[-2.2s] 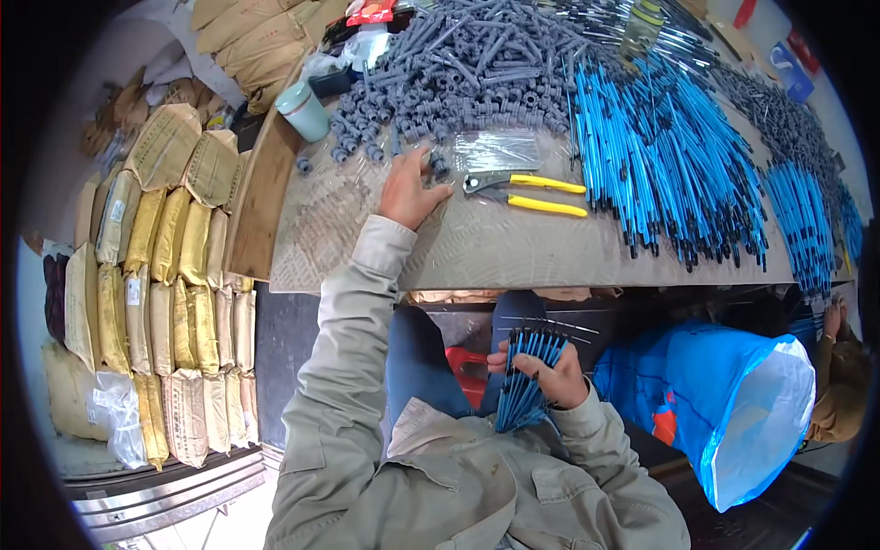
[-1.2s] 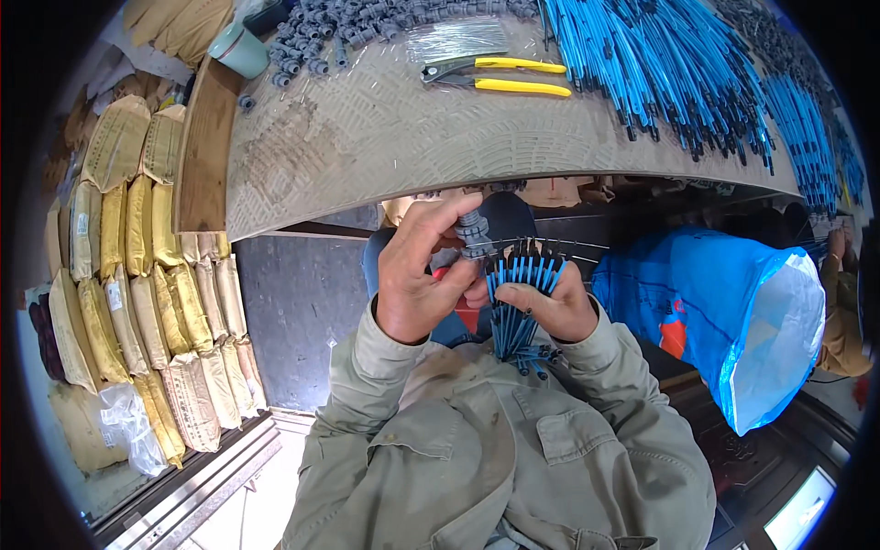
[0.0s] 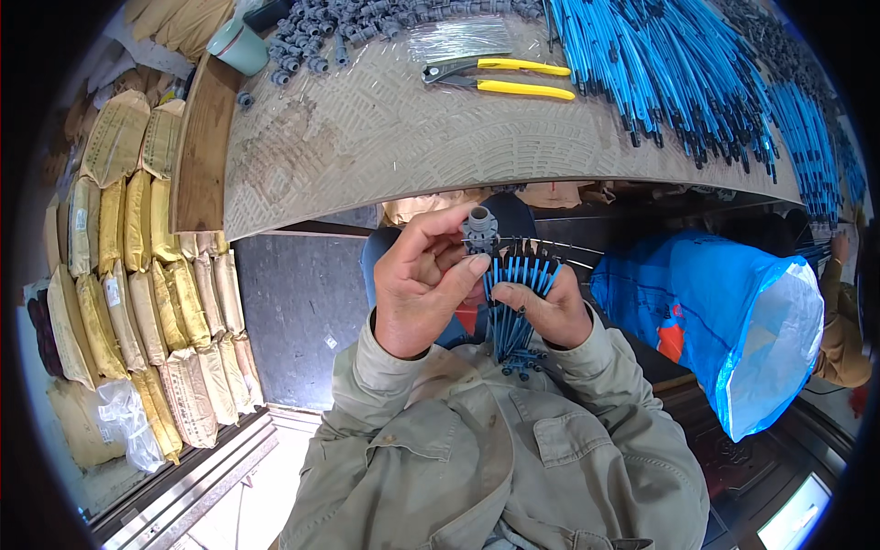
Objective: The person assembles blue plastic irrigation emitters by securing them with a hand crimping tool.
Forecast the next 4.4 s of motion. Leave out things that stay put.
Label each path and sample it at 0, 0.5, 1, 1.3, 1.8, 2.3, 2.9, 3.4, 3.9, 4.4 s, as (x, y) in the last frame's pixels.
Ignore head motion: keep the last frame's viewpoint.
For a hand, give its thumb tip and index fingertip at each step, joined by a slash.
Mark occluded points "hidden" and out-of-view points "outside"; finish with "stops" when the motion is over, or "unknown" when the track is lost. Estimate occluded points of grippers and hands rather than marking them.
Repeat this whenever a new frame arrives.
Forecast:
grey plastic slotted hub: (480, 230) (481, 232) (480, 237) (471, 240) (446, 240) (453, 251) (458, 283) (463, 284) (444, 270) (445, 281)
wired bundle of blue rods: (517, 302) (516, 302) (518, 305) (515, 304) (491, 297) (499, 302) (499, 317) (505, 319) (485, 312) (484, 317)
left hand: (483, 267)/(467, 205) (474, 273)/(466, 212) (475, 276)/(461, 217) (480, 279)/(458, 218) (446, 264)/(441, 223) (451, 278)/(443, 231) (442, 299)/(466, 251) (451, 304)/(469, 260) (429, 290)/(458, 251) (423, 296)/(460, 259)
right hand: (499, 290)/(482, 270) (492, 302)/(487, 276) (494, 304)/(490, 280) (489, 305)/(481, 275) (474, 306)/(461, 272) (476, 298)/(481, 265) (487, 315)/(490, 288) (490, 328)/(492, 292) (474, 313)/(473, 287) (478, 309)/(465, 290)

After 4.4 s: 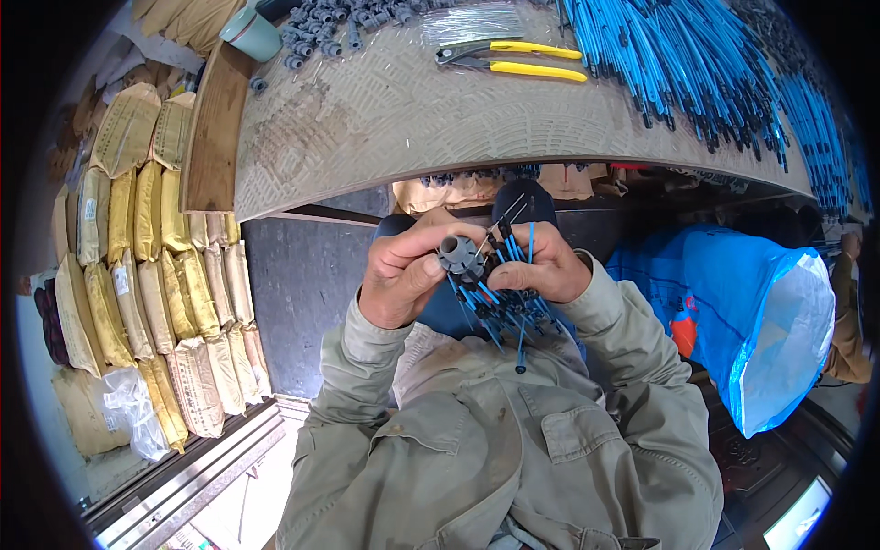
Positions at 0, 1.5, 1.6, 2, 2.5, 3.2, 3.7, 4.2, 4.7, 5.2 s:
grey plastic slotted hub: (458, 254) (563, 171) (588, 160) (636, 185) (595, 182) (558, 180) (556, 179) (562, 176) (568, 189) (521, 197)
wired bundle of blue rods: (498, 293) (535, 270) (542, 267) (579, 268) (558, 272) (536, 267) (538, 265) (545, 267) (552, 269) (528, 276)
left hand: (436, 267)/(474, 233) (463, 235)/(475, 201) (456, 238)/(462, 204) (528, 312)/(533, 298) (520, 325)/(517, 319) (436, 271)/(470, 317) (459, 275)/(441, 274) (459, 263)/(469, 247) (510, 352)/(511, 338) (499, 265)/(481, 213)
right hand: (492, 285)/(478, 268) (571, 229)/(526, 203) (594, 206)/(544, 180) (654, 212)/(618, 183) (611, 206)/(581, 185) (579, 201)/(544, 189) (582, 194)/(540, 188) (599, 191)/(542, 187) (609, 195)/(542, 198) (557, 203)/(507, 215)

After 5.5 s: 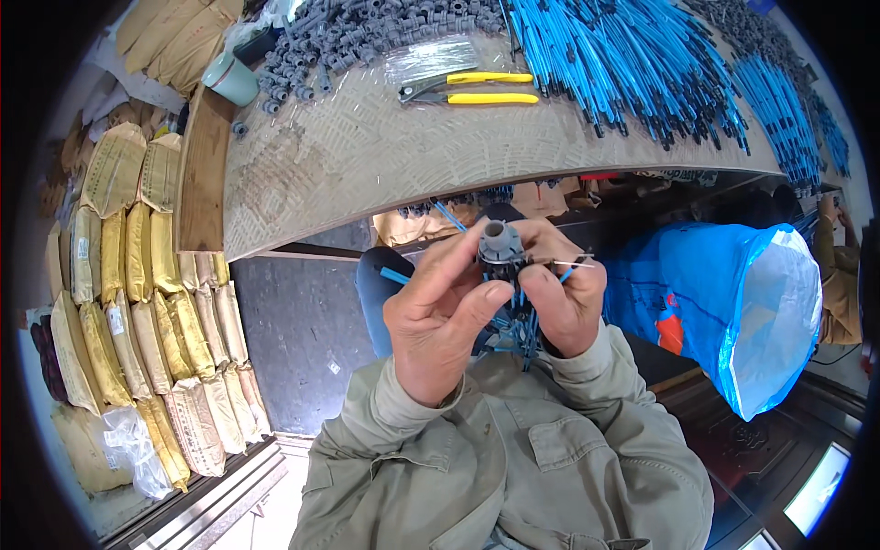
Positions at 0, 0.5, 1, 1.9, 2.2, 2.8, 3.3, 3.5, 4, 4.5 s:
grey plastic slotted hub: (499, 243) (527, 289) (541, 293) (542, 301) (543, 297) (548, 304) (544, 306) stops
wired bundle of blue rods: (512, 313) (530, 338) (531, 341) (528, 349) (533, 341) (528, 351) (531, 348) (533, 348) (528, 348) (527, 350)
left hand: (498, 291)/(470, 225) (510, 311)/(523, 259) (520, 323)/(526, 267) (520, 329)/(514, 269) (520, 329)/(511, 265) (512, 329)/(526, 275) (518, 334)/(522, 277) unknown
right hand: (523, 268)/(505, 262) (544, 323)/(533, 303) (556, 329)/(535, 302) (555, 328)/(537, 311) (555, 328)/(538, 311) (559, 335)/(542, 313) stops

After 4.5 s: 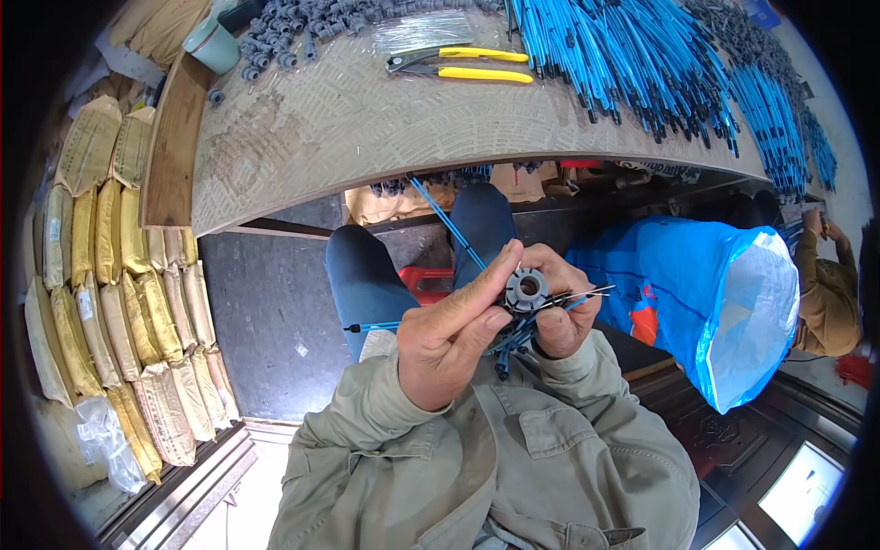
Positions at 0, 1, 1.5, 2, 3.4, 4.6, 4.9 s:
grey plastic slotted hub: (527, 289) (474, 300) (425, 277) (412, 253) (389, 263) (417, 281) (416, 295)
wired bundle of blue rods: (512, 337) (494, 349) (460, 319) (455, 286) (436, 294) (454, 315) (452, 319)
left hand: (505, 320)/(506, 258) (480, 326)/(460, 260) (417, 297)/(415, 244) (397, 271)/(406, 227) (395, 277)/(392, 241) (426, 301)/(424, 257) (432, 312)/(422, 264)
right hand: (541, 324)/(526, 301) (476, 341)/(492, 312) (458, 326)/(475, 301) (454, 297)/(449, 267) (449, 306)/(454, 265) (467, 305)/(438, 288) (470, 315)/(444, 298)

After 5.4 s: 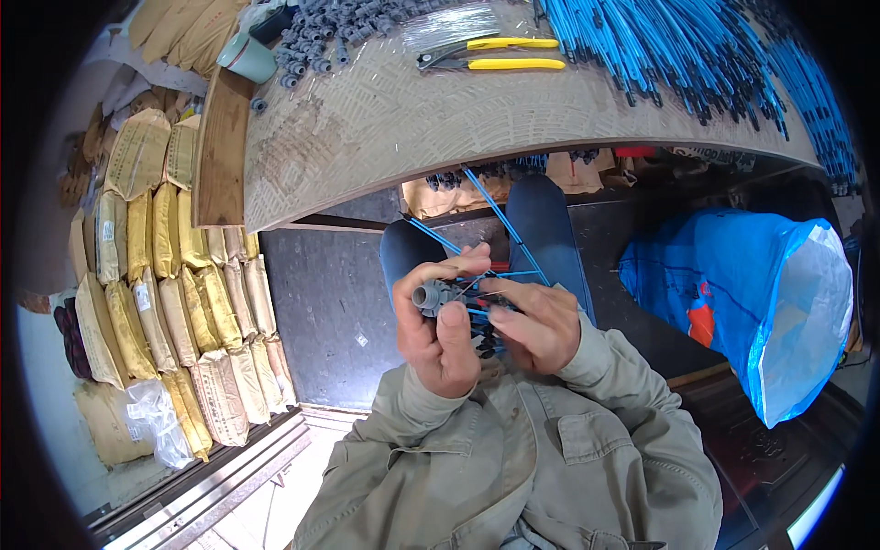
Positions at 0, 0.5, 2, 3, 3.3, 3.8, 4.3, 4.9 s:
grey plastic slotted hub: (433, 297) (415, 291) (443, 210) (432, 279) (438, 272) (432, 277) (422, 277) (419, 298)
wired bundle of blue rods: (481, 316) (473, 312) (515, 298) (485, 314) (491, 312) (477, 345) (479, 317) (480, 321)
left hand: (453, 304)/(445, 266) (427, 302)/(428, 261) (467, 214)/(475, 205) (454, 284)/(448, 259) (456, 278)/(457, 255) (459, 274)/(448, 255) (441, 281)/(441, 252) (414, 321)/(442, 268)
right hand: (494, 319)/(479, 304) (484, 297)/(480, 277) (529, 380)/(506, 384) (499, 276)/(504, 265) (504, 271)/(512, 258) (497, 270)/(506, 261) (488, 289)/(481, 275) (498, 301)/(471, 289)

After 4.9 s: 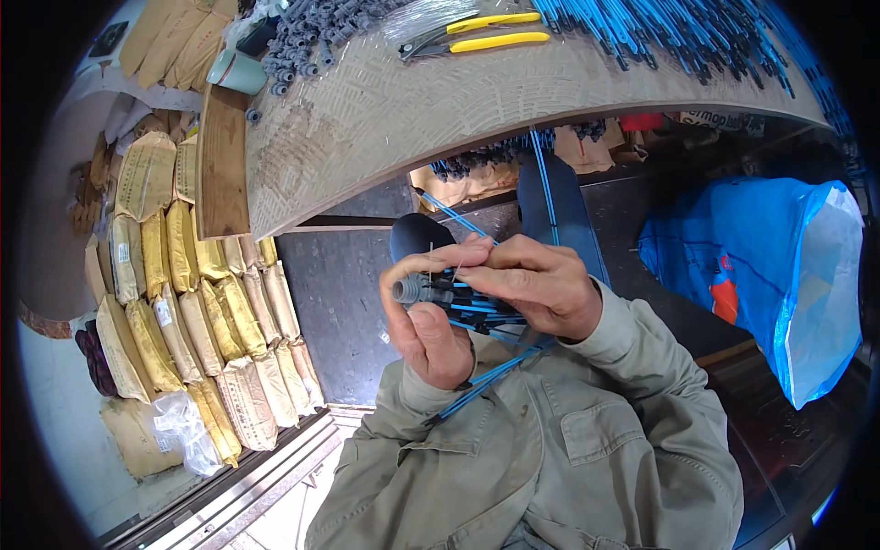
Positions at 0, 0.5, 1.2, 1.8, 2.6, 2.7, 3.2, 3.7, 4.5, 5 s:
grey plastic slotted hub: (413, 290) (428, 319) (306, 404) (352, 328) (346, 321) (352, 315) (369, 332) (374, 331) (367, 317) (376, 331)
wired bundle of blue rods: (481, 311) (508, 321) (411, 366) (385, 326) hidden hidden hidden hidden (407, 305) (406, 334)
yellow-handled pliers: (466, 36) (466, 36) (466, 36) (467, 32) (490, 146) (448, 267) (435, 287) (428, 285) (420, 240) (451, 285)
left hand: (406, 315)/(436, 258) (458, 303)/(448, 281) (323, 396)/(319, 375) (374, 321)/(351, 313) (368, 307)/(343, 303) (372, 302)/(346, 297) (393, 321)/(360, 310) (394, 321)/(360, 308) (382, 313)/(358, 297) (386, 328)/(358, 291)
right hand: (502, 289)/(470, 278) (558, 293)/(537, 268) (393, 284)/(387, 308) (485, 87)/(485, 63) (505, 172)/(484, 182) (473, 279)/(455, 287) (469, 266)/(433, 236) (467, 259)/(432, 235) (405, 196)/(379, 201) (481, 299)/(465, 260)

